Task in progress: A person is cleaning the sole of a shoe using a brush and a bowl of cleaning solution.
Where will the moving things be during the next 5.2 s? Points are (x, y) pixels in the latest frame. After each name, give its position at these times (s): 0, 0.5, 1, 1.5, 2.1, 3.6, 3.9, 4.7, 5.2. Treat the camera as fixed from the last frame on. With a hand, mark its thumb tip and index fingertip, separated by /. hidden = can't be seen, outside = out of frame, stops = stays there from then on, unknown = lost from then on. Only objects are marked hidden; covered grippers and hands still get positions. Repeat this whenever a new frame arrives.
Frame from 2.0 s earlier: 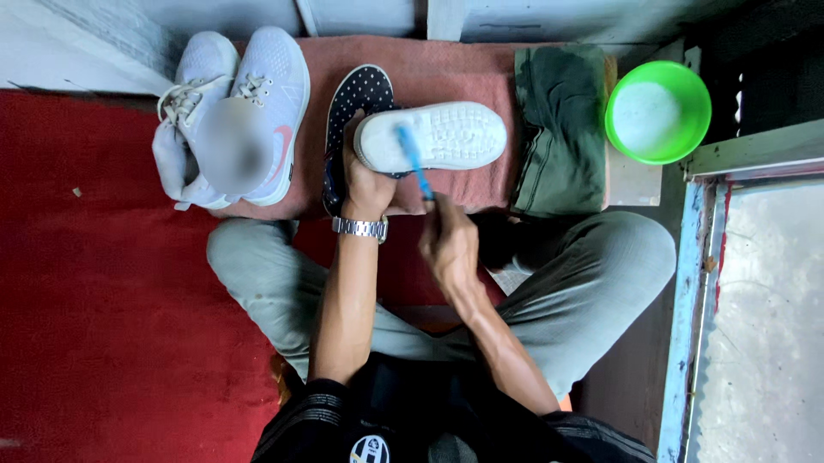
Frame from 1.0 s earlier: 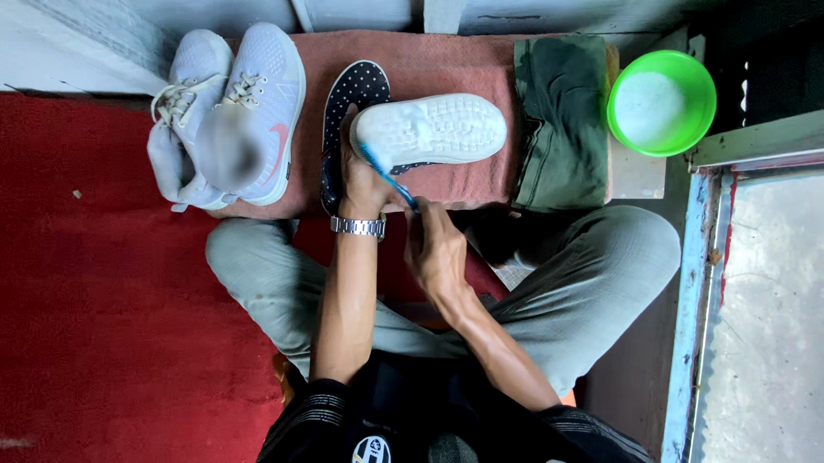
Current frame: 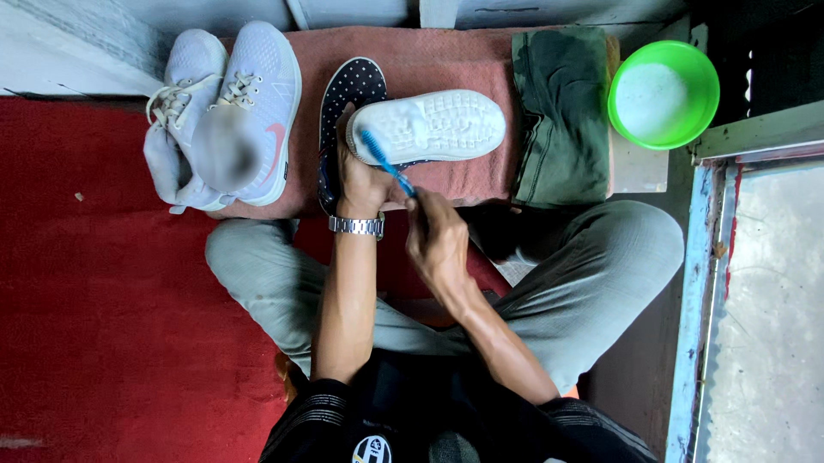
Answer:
blue toothbrush: (394, 174) (422, 158) (423, 157) (424, 152) (438, 154) (466, 152) (465, 150) (469, 157) (478, 151)
right hand: (409, 200)/(407, 192) (431, 193)/(425, 190) (432, 190)/(424, 191) (432, 185)/(426, 190) (448, 188)/(440, 189) (472, 182)/(461, 182) (471, 177)/(459, 180) (471, 180)/(461, 188) (480, 180)/(474, 182)

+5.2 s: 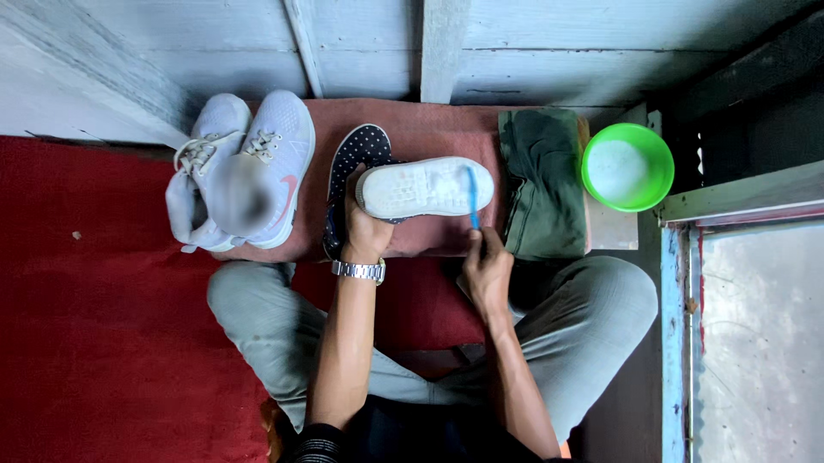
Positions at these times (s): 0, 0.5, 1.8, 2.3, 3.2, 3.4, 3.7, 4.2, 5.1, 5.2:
blue toothbrush: (474, 210) (464, 219) (445, 221) (461, 217) (452, 220) (467, 215) (474, 211) (457, 217) (474, 212) (467, 215)
right hand: (476, 235)/(470, 237) (468, 247)/(461, 249) (452, 247)/(445, 250) (465, 239)/(456, 240) (457, 246)/(449, 243) (470, 241)/(461, 239) (478, 238)/(466, 238) (458, 244)/(451, 247) (477, 241)/(468, 237) (467, 241)/(460, 238)

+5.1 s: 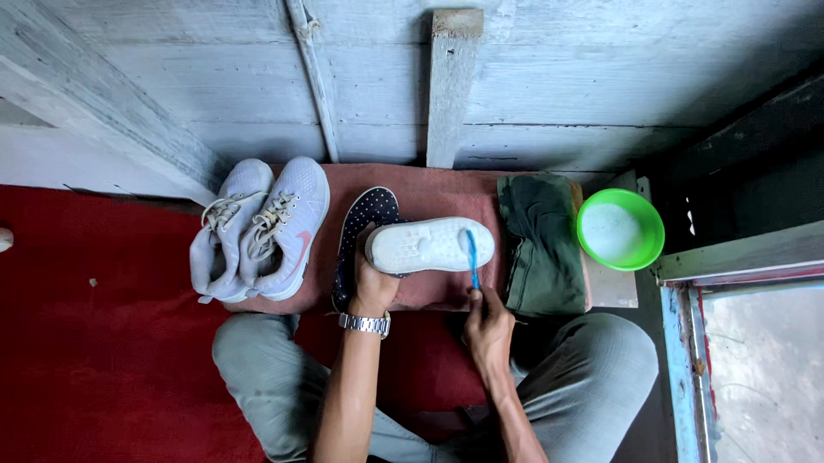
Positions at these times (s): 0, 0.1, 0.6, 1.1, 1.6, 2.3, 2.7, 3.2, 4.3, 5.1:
blue toothbrush: (474, 268) (467, 269) (465, 269) (466, 271) (458, 273) (453, 276) (459, 272) (477, 268) (470, 269) (483, 264)
right hand: (477, 295)/(468, 291) (468, 295)/(461, 292) (466, 292)/(460, 290) (468, 296)/(461, 295) (462, 296)/(455, 299) (460, 297)/(454, 306) (464, 297)/(458, 299) (479, 293)/(471, 294) (472, 289)/(465, 287) (486, 286)/(476, 283)

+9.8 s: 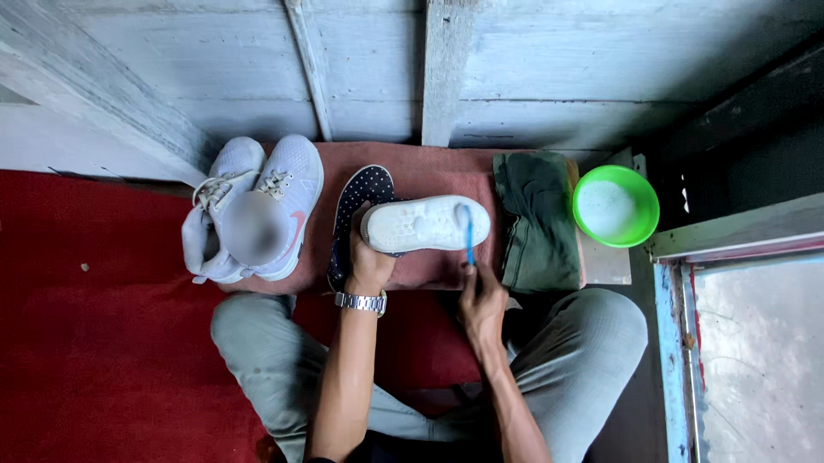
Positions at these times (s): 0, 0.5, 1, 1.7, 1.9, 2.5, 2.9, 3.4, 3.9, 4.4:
blue toothbrush: (470, 244) (460, 249) (468, 246) (453, 251) (476, 246) (466, 253) (483, 251) (463, 255) (495, 249) (463, 247)
left hand: (363, 207)/(370, 207) (367, 204)/(371, 209) (370, 203)/(378, 207) (367, 199)/(381, 200) stops
right hand: (473, 267)/(464, 262) (465, 272)/(458, 272) (470, 268)/(462, 274) (459, 275)/(452, 276) (478, 272)/(471, 275) (467, 276)/(463, 274) (480, 276)/(477, 273) (464, 277)/(458, 280) (491, 269)/(484, 270) (464, 268)/(459, 267)

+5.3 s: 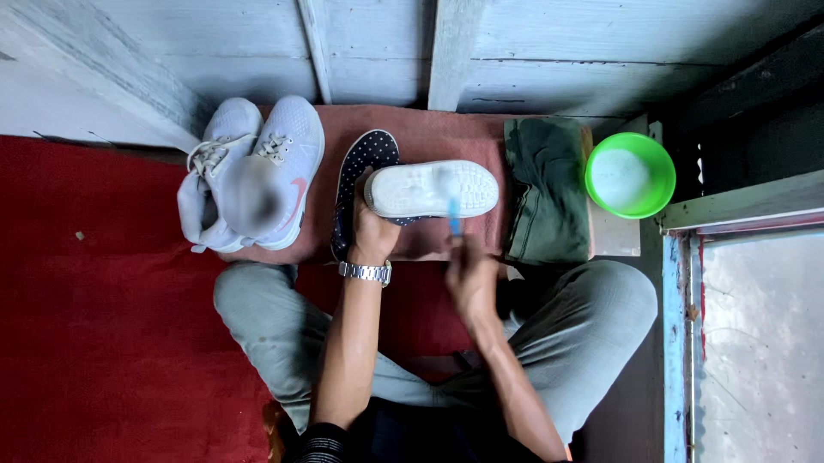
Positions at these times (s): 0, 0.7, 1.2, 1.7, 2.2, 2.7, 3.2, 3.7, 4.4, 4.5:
blue toothbrush: (455, 219) (439, 217) (471, 205) (468, 212) (485, 212) (500, 213) (484, 215) (459, 215) (666, 193) (660, 192)
right hand: (454, 249)/(444, 244) (443, 241)/(439, 245) (474, 230)/(472, 225) (474, 233)/(476, 224) (491, 233)/(492, 227) (504, 234)/(504, 231) (488, 238)/(475, 233) (468, 242)/(456, 241) (665, 221)/(666, 225) (660, 214)/(671, 220)

